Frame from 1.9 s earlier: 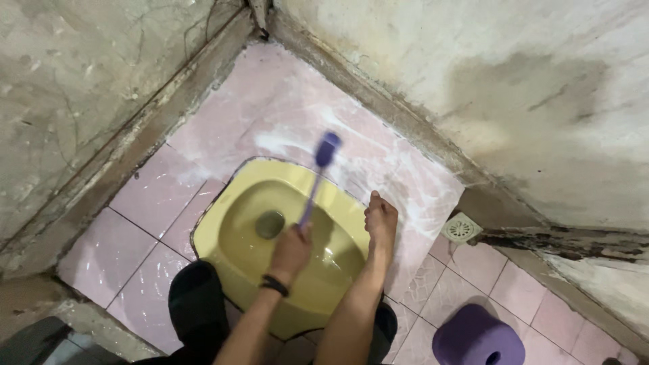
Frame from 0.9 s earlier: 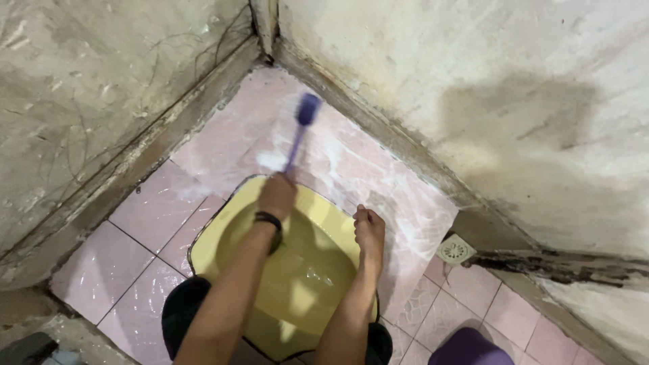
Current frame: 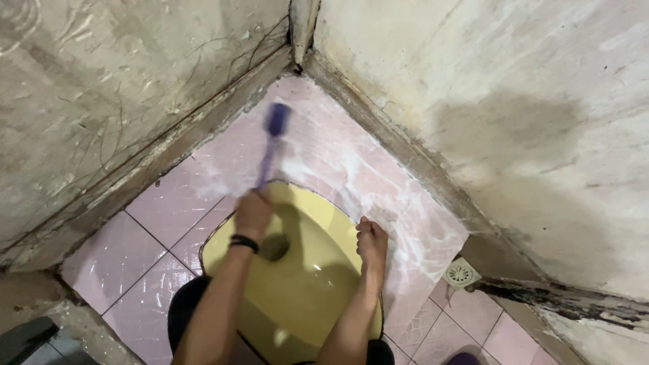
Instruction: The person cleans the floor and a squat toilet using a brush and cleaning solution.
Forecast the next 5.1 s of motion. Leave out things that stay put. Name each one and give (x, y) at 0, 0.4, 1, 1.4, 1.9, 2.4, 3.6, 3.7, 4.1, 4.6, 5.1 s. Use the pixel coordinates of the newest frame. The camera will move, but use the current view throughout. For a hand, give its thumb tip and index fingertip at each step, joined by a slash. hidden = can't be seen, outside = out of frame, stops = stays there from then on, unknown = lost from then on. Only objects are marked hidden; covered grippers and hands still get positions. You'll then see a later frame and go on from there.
purple long-handled scrub brush: (268, 159) (254, 162) (282, 183) (284, 182) (237, 179) (239, 201) (261, 214) (270, 206) (295, 207) (276, 191) (291, 191)
left hand: (266, 190)/(263, 201) (259, 194)/(256, 204) (273, 213)/(269, 222) (272, 209)/(266, 218) (240, 212)/(237, 228) (252, 236)/(250, 248) (265, 253)/(261, 264) (265, 245)/(261, 255) (288, 246)/(279, 254) (278, 228)/(272, 239) (294, 227)/(289, 240)
right hand: (363, 219)/(357, 230) (358, 220)/(353, 217) (345, 214)/(340, 219) (346, 213)/(341, 220) (347, 214)/(342, 223) (345, 211)/(341, 222) (339, 217)/(336, 228) (341, 218)/(337, 230) (353, 223)/(349, 233) (364, 225)/(358, 236) (398, 235)/(389, 243)

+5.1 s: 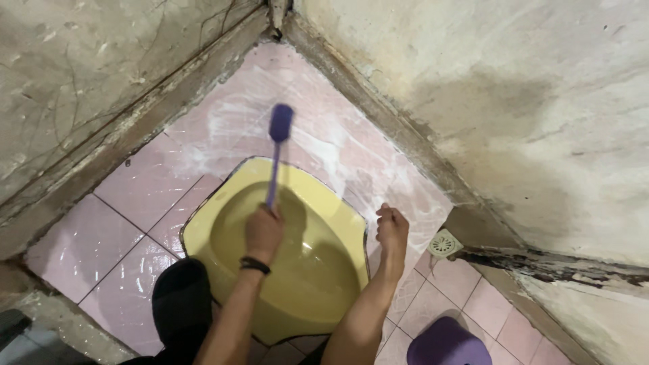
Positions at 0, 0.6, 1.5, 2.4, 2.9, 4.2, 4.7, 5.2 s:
purple long-handled scrub brush: (275, 165) (323, 198) (302, 214) (294, 200) (296, 178) (340, 165) (352, 168) (359, 172)
left hand: (280, 202)/(274, 216) (308, 227)/(297, 238) (288, 256)/(276, 260) (285, 236)/(276, 244) (288, 213)/(277, 222) (327, 187)/(317, 198) (339, 195)/(328, 205) (347, 205)/(335, 214)

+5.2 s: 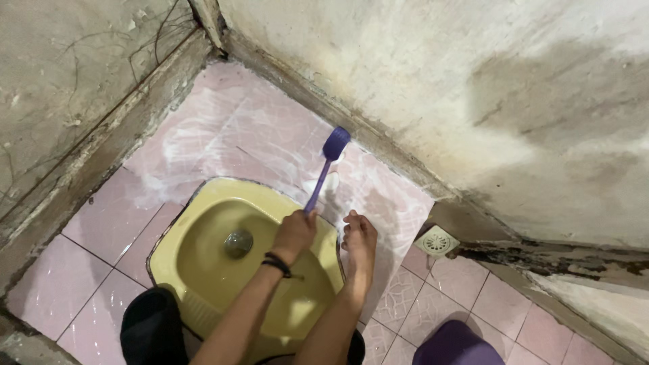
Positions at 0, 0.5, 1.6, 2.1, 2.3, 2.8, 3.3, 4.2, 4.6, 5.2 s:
purple long-handled scrub brush: (321, 178) (321, 180) (346, 206) (368, 222) (331, 192) (332, 197) (349, 213) (352, 222) (360, 241) (351, 276)
left hand: (313, 212)/(304, 223) (311, 214)/(302, 225) (329, 235)/(319, 243) (350, 243)/(340, 256) (321, 214)/(310, 226) (322, 229)/(313, 242) (331, 245)/(322, 253) (334, 255)/(324, 262) (341, 279)/(343, 282) (323, 229)/(320, 238)
right hand: (352, 214)/(345, 224) (363, 216)/(355, 227) (385, 226)/(375, 233) (402, 237)/(390, 244) (413, 257)/(400, 263) (412, 291)/(398, 296) (415, 286)/(402, 292) (366, 265)/(361, 267) (357, 250)/(349, 253) (333, 295)/(341, 300)

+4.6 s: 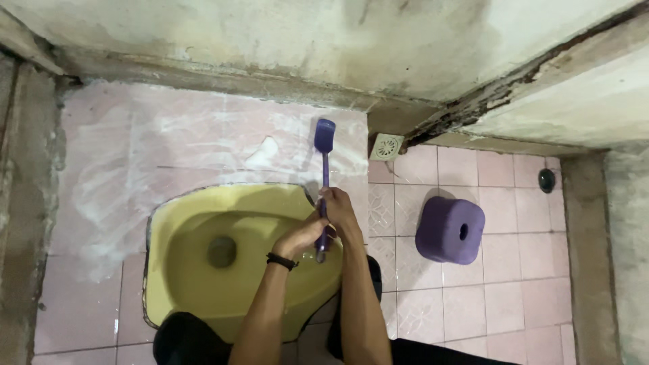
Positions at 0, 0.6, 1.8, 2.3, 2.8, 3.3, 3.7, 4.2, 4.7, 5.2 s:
purple long-handled scrub brush: (326, 177) (335, 211) (333, 245) (361, 233) (354, 221) (329, 231) (331, 236) (344, 235) (367, 216) (357, 195)
left hand: (327, 217)/(330, 219) (288, 185)/(291, 195) (301, 187)/(300, 196) (309, 187)/(309, 197) (308, 185)/(309, 196) (305, 182)/(307, 192) stops
right hand: (327, 187)/(322, 193) (329, 234)/(337, 234) (327, 265)/(333, 265) (352, 247)/(353, 253) (343, 241)/(345, 247) (322, 249)/(325, 254) (324, 255)/(333, 252) (337, 254)/(341, 259) (356, 228)/(357, 235) (350, 208)/(348, 217)

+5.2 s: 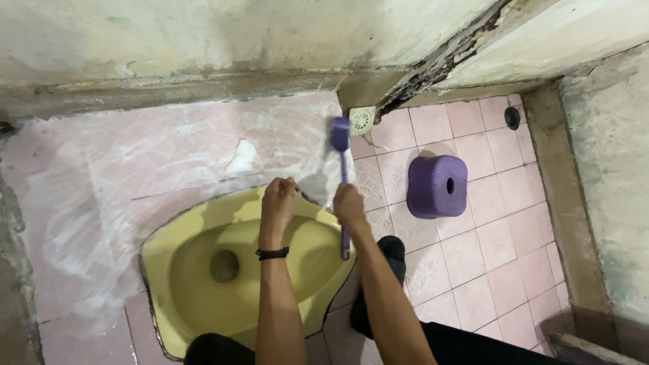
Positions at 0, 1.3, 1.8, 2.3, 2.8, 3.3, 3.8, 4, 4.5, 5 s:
purple long-handled scrub brush: (344, 174) (334, 143) (313, 156) (312, 168) (320, 165) (333, 153) (310, 147) (300, 190) (297, 175) (298, 158)
left hand: (291, 178)/(292, 188) (280, 174)/(282, 184) (277, 173)/(279, 183) (264, 174)/(270, 182) (252, 172)/(260, 180) (254, 172)/(260, 177) (261, 172)/(265, 182) (260, 169)/(264, 178) (255, 172)/(261, 181) (259, 175)/(265, 182)
right hand: (339, 189)/(340, 199) (331, 157)/(329, 168) (313, 167)/(317, 177) (315, 186)/(316, 189) (321, 176)/(323, 187) (330, 163)/(332, 177) (311, 162)/(315, 176) (302, 201)/(306, 206) (296, 189)/(302, 195) (298, 169)/(303, 178)

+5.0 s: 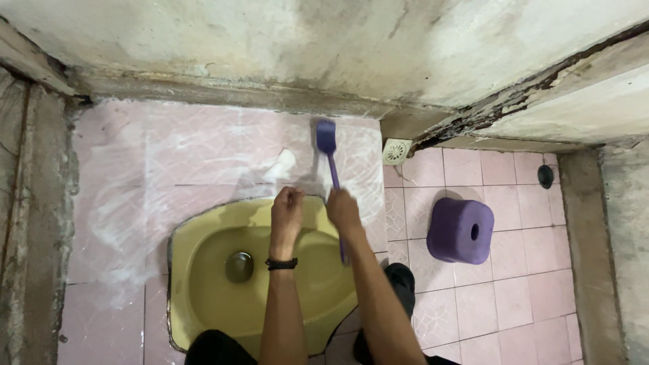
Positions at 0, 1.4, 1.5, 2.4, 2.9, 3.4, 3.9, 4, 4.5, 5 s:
purple long-handled scrub brush: (335, 178) (373, 172) (367, 186) (378, 187) (349, 164) (350, 163) (366, 160) (368, 160) (362, 163) (374, 164)
left hand: (299, 188)/(302, 195) (306, 191)/(309, 201) (306, 190)/(309, 200) (313, 189)/(315, 198) (315, 188)/(316, 196) (312, 186)/(315, 194) (312, 183)/(313, 193) (312, 183)/(314, 191) (316, 182)/(316, 189) (311, 182)/(314, 191)
right hand: (333, 189)/(335, 199) (368, 183)/(367, 196) (363, 194)/(364, 206) (374, 192)/(372, 208) (352, 175)/(350, 184) (360, 175)/(360, 178) (369, 161)/(365, 169) (377, 168)/(371, 165) (369, 176)/(362, 175) (373, 170)/(367, 173)

